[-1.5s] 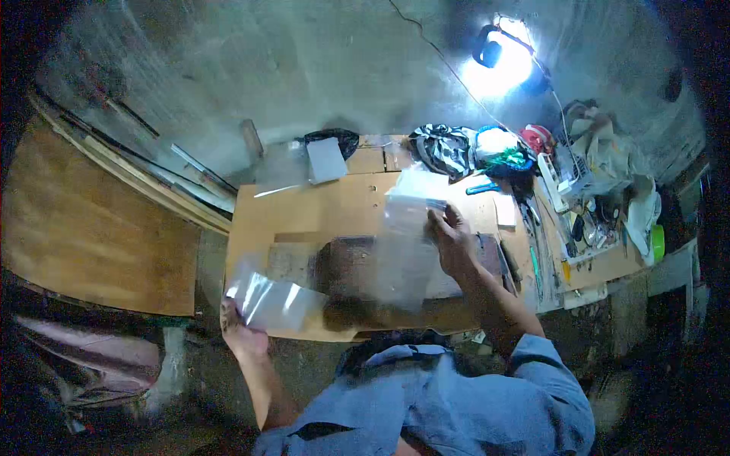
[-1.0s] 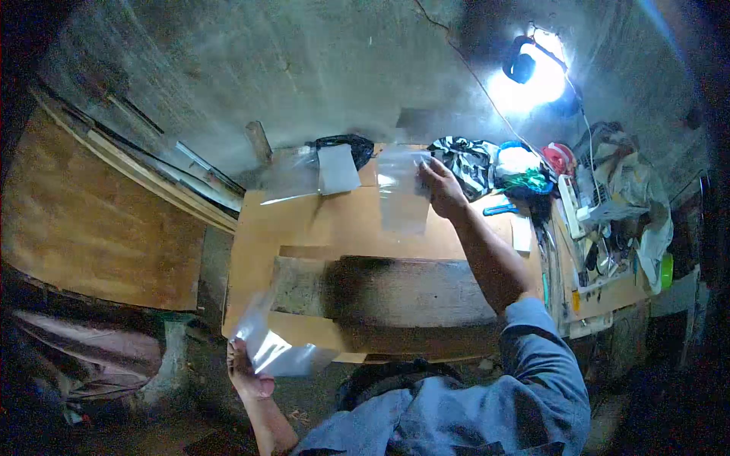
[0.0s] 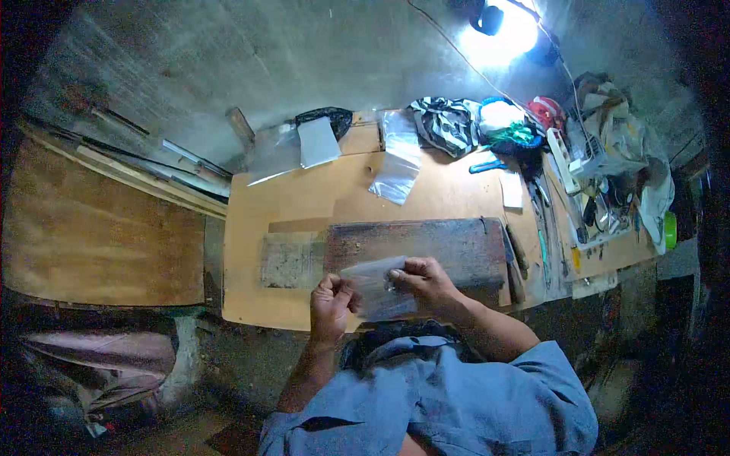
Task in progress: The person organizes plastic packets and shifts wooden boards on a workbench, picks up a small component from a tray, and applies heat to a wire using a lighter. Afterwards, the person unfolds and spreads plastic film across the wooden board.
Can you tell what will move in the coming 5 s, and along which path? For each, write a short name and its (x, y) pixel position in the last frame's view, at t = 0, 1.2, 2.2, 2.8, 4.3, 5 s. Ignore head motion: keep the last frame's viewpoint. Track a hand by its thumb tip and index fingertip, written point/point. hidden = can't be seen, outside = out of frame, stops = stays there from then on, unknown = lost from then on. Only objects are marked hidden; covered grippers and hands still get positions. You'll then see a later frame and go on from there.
large folded clear plastic film: (374, 287) (364, 276) (350, 259) (322, 240) (280, 299) (336, 300)
small clear plastic sheet: hidden hidden hidden (377, 272) (389, 219) (389, 219)
left hand: (351, 281)/(351, 285) (340, 278)/(357, 276) (325, 267)/(337, 252) (316, 260)/(325, 260) (255, 288)/(256, 287) (338, 295)/(341, 296)
right hand: (392, 273)/(389, 279) (401, 266)/(404, 273) (392, 258)/(410, 227) (393, 247)/(394, 241) (420, 241)/(433, 223) (348, 319)/(350, 296)

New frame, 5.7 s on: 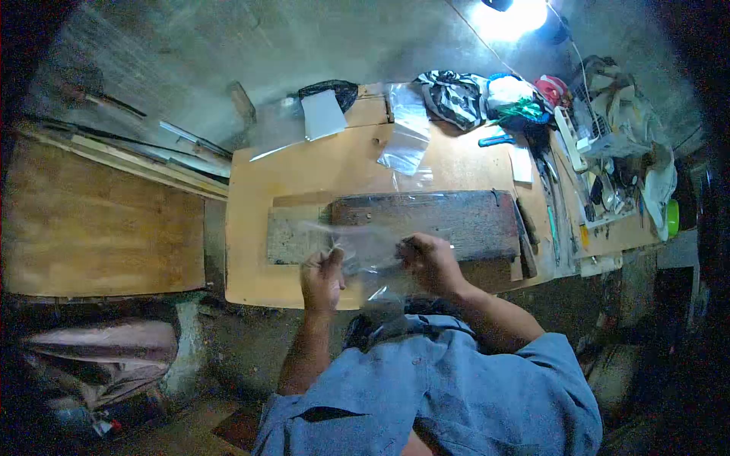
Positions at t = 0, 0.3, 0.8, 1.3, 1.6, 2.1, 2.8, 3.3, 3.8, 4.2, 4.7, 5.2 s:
large folded clear plastic film: (367, 256) (378, 246) (368, 242) (385, 236) (392, 231) (380, 232) (365, 238) (378, 235) (404, 250) (404, 241) (408, 249) (420, 252)
left hand: (339, 250)/(335, 267) (319, 241)/(318, 258) (327, 247)/(328, 261) (350, 248)/(351, 250) (324, 240)/(329, 246) (281, 250)/(288, 250) (276, 248)/(283, 234) (303, 218)/(313, 211) (367, 251)/(357, 237) (345, 227)/(325, 205) (363, 238)/(352, 222) (378, 258)/(379, 220)
right hand: (403, 248)/(400, 248) (422, 236)/(416, 240) (414, 227)/(408, 232) (425, 221)/(427, 225) (450, 202)/(453, 211) (469, 212)/(468, 214) (435, 236)/(426, 229) (439, 219)/(436, 230) (441, 263)/(442, 274) (460, 245)/(455, 253) (442, 280)/(446, 288) (457, 217)/(436, 242)

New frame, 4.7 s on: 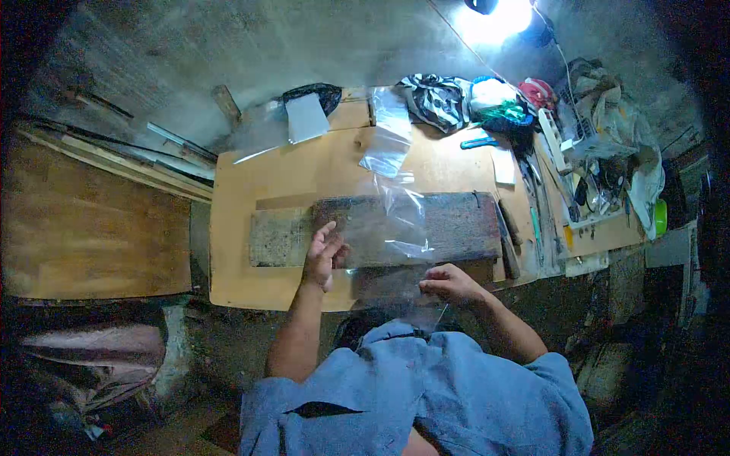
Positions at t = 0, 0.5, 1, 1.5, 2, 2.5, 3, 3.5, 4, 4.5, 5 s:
large folded clear plastic film: (388, 251) (399, 253) (388, 240) (389, 244) (404, 249) (412, 236) (386, 257) (386, 256) (384, 261) (379, 259) (368, 256)
left hand: (343, 239)/(333, 224) (356, 259)/(357, 221) (344, 261)/(341, 220) (350, 231)/(329, 198) (355, 270)/(330, 245) (375, 270)/(361, 255) (380, 271)/(368, 244) (379, 269)/(351, 244) (382, 273)/(384, 281) (334, 256)/(336, 259) (315, 240)/(323, 243)
right hand: (422, 281)/(426, 289) (437, 219)/(415, 243) (439, 226)/(436, 231) (423, 241)/(420, 248) (454, 234)/(457, 236) (461, 245)/(463, 222) (426, 269)/(422, 257) (418, 267)/(424, 269) (396, 286)/(398, 282) (425, 250)/(432, 255) (410, 270)/(421, 272)

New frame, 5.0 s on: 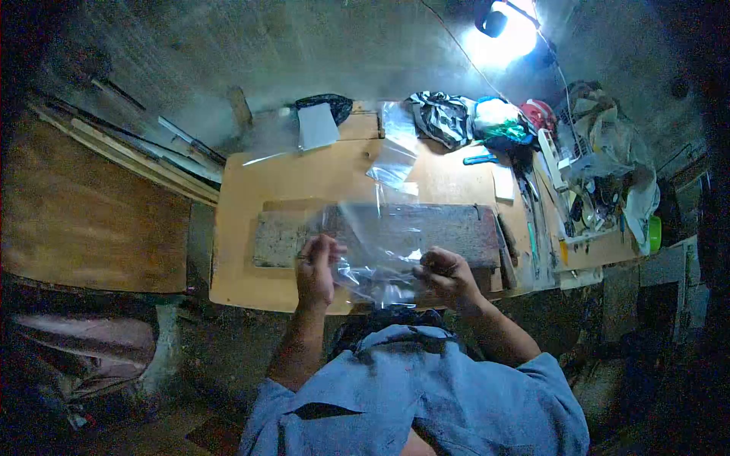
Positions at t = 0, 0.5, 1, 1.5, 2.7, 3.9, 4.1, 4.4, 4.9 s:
large folded clear plastic film: (376, 256) (381, 255) (372, 247) (385, 241) (379, 244) (379, 252) (380, 256) (379, 252) (382, 243)
left hand: (326, 239)/(333, 243) (334, 225)/(337, 228) (340, 242)/(348, 243) (340, 249)/(348, 255) (350, 224)/(348, 226) (337, 243)/(321, 223) (340, 253)/(321, 231) (342, 260)/(327, 222) (350, 266)/(322, 232)
right hand: (417, 270)/(426, 273) (416, 246)/(414, 244) (420, 246)/(417, 245) (417, 213)/(421, 202) (415, 257)/(413, 233) (413, 267)/(421, 245) (409, 275)/(414, 260) (406, 249)/(406, 252) (416, 247)/(418, 248)

